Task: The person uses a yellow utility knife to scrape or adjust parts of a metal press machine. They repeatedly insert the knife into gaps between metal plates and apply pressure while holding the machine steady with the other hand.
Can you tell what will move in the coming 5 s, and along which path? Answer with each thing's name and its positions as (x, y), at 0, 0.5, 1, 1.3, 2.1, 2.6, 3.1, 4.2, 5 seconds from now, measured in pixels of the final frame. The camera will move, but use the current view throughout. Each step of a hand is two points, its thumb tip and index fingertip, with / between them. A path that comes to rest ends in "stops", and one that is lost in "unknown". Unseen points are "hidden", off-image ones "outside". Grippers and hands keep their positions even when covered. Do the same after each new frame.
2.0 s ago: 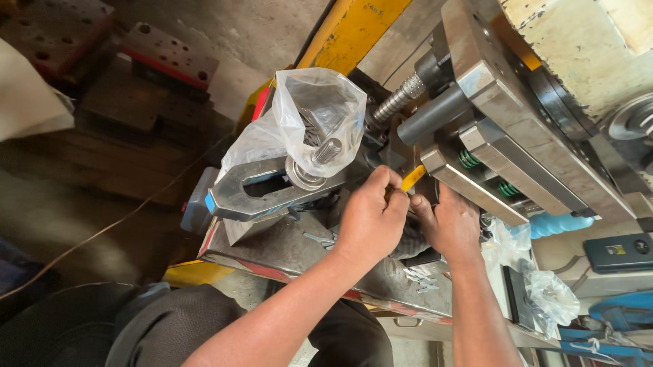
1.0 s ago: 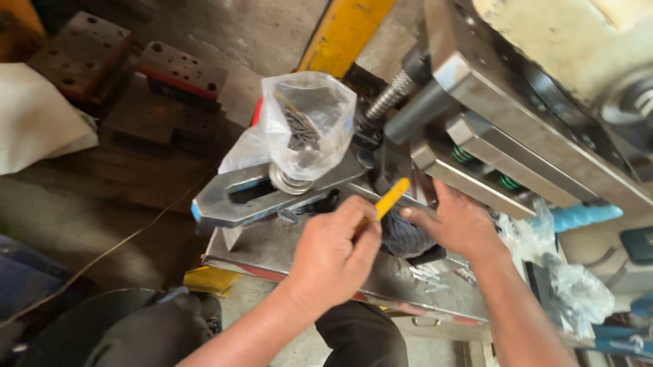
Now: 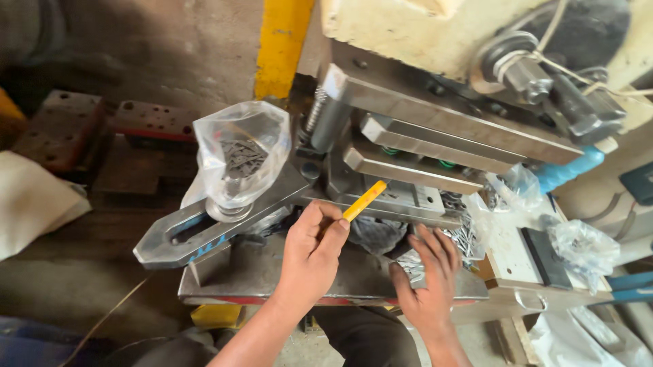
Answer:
yellow utility knife: (359, 206) (398, 190) (373, 193) (370, 195) (368, 197) (368, 186) (370, 185) (382, 189) (349, 199)
left hand: (343, 223)/(341, 225) (389, 202)/(389, 200) (361, 206)/(360, 206) (358, 208)/(356, 207) (356, 206)/(355, 206) (358, 189)/(360, 187) (363, 187)/(363, 186) (376, 196)/(378, 192) (337, 206)/(339, 203)
right hand: (395, 266)/(412, 239) (399, 345)/(408, 326) (409, 229)/(437, 189) (401, 213)/(426, 188) (458, 238)/(472, 222) (381, 214)/(411, 181) (376, 212)/(408, 182) (375, 209)/(411, 181) (374, 213)/(404, 169)

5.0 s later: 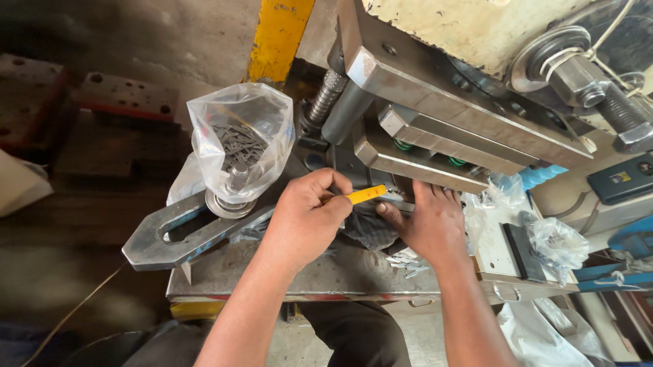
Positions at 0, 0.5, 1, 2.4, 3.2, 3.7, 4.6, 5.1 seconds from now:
right hand: (378, 210)/(413, 167) (394, 216)/(432, 176) (385, 211)/(420, 179) (437, 213)/(446, 211) (396, 209)/(423, 170) (397, 199)/(420, 165) (392, 197)/(412, 159) (385, 204)/(414, 166)

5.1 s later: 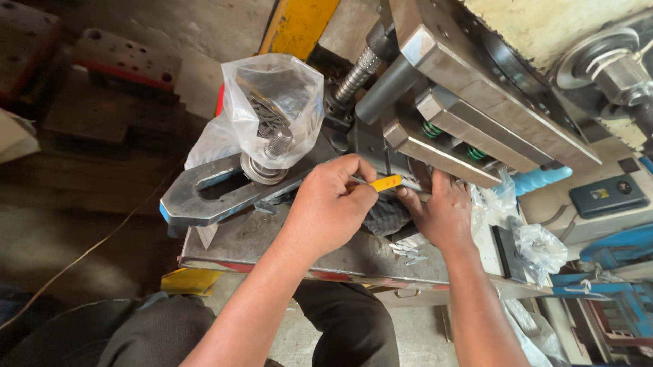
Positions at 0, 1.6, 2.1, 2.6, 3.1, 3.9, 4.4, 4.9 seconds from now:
yellow utility knife: (381, 185) hidden hidden hidden (328, 206) (291, 208) (297, 216) (310, 226)
right hand: (397, 190)/(430, 156) (427, 266)/(426, 248) unknown

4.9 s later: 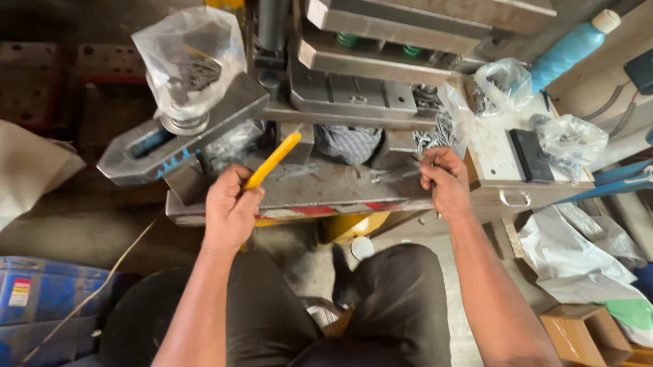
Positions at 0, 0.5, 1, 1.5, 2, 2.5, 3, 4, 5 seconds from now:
yellow utility knife: (270, 164) (266, 170) (270, 166) (272, 163) (285, 159) stops
small thin metal strip: (416, 162) (408, 176) (357, 179) hidden hidden hidden hidden hidden hidden
left hand: (260, 188)/(255, 189) (260, 190)/(256, 188) (265, 186)/(259, 186) (266, 187)/(261, 188) (276, 184)/(270, 182) (278, 182)/(270, 180) (274, 182)/(267, 179) (269, 182)/(265, 173) (270, 181)/(265, 174)
right hand: (424, 168)/(426, 156) (422, 173)/(425, 158) (360, 175)/(360, 160) (357, 207)/(361, 183) (362, 199)/(360, 181) (380, 179)/(381, 170) (361, 104)/(383, 66) (352, 92)/(376, 55) (352, 87)/(378, 55)

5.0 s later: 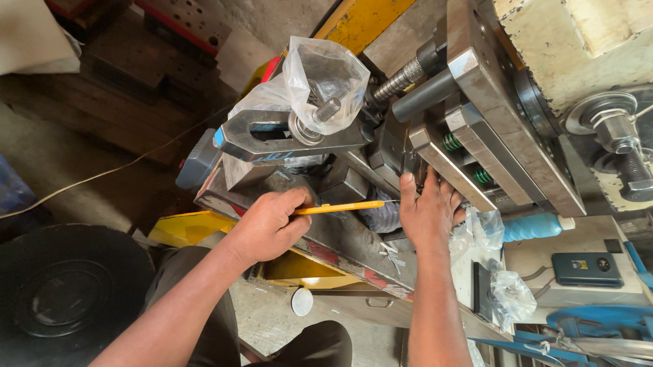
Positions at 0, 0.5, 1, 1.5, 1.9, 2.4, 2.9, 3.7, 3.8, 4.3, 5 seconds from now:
yellow utility knife: (337, 208) (336, 208) (335, 208) (336, 209) (336, 211) (330, 206) (336, 207) (335, 189) (347, 196) (389, 160) (360, 163)
left hand: (307, 220)/(306, 210) (307, 220)/(306, 210) (306, 221)/(305, 210) (307, 220)/(305, 211) (307, 221)/(305, 212) (307, 221)/(303, 213) (311, 220)/(306, 213) (320, 211)/(308, 214) (327, 208)/(316, 210) (377, 160)/(375, 154) (343, 180)/(343, 176)
right hand: (405, 177)/(433, 164) (405, 178)/(432, 165) (407, 179)/(433, 163) (404, 188)/(439, 168) (391, 198)/(434, 161) (389, 204)/(443, 174) (402, 196)/(441, 171) (385, 205)/(418, 160) (383, 195)/(411, 149) (387, 194)/(406, 162) (384, 192)/(398, 151)

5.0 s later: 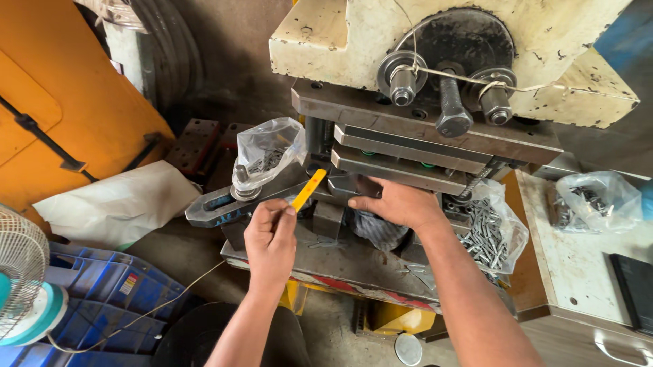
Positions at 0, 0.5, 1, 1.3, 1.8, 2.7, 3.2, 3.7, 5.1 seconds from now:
yellow utility knife: (306, 193) (347, 186) (347, 193) (338, 197) (316, 209) (312, 222) (314, 218) (319, 217) (316, 228)
left hand: (295, 211)/(295, 208) (335, 192)/(335, 191) (338, 208)/(335, 203) (327, 219)/(324, 216) (305, 228)/(301, 223) (296, 237)/(296, 235) (301, 229)/(300, 224) (305, 230)/(302, 224) (299, 245)/(298, 242)
right hand: (349, 208)/(360, 167) (347, 208)/(369, 167) (350, 207)/(374, 165) (348, 204)/(363, 161) (374, 194)/(357, 190) (286, 138)/(280, 123) (328, 174)/(334, 159) (350, 186)/(365, 159) (365, 200)/(365, 186)

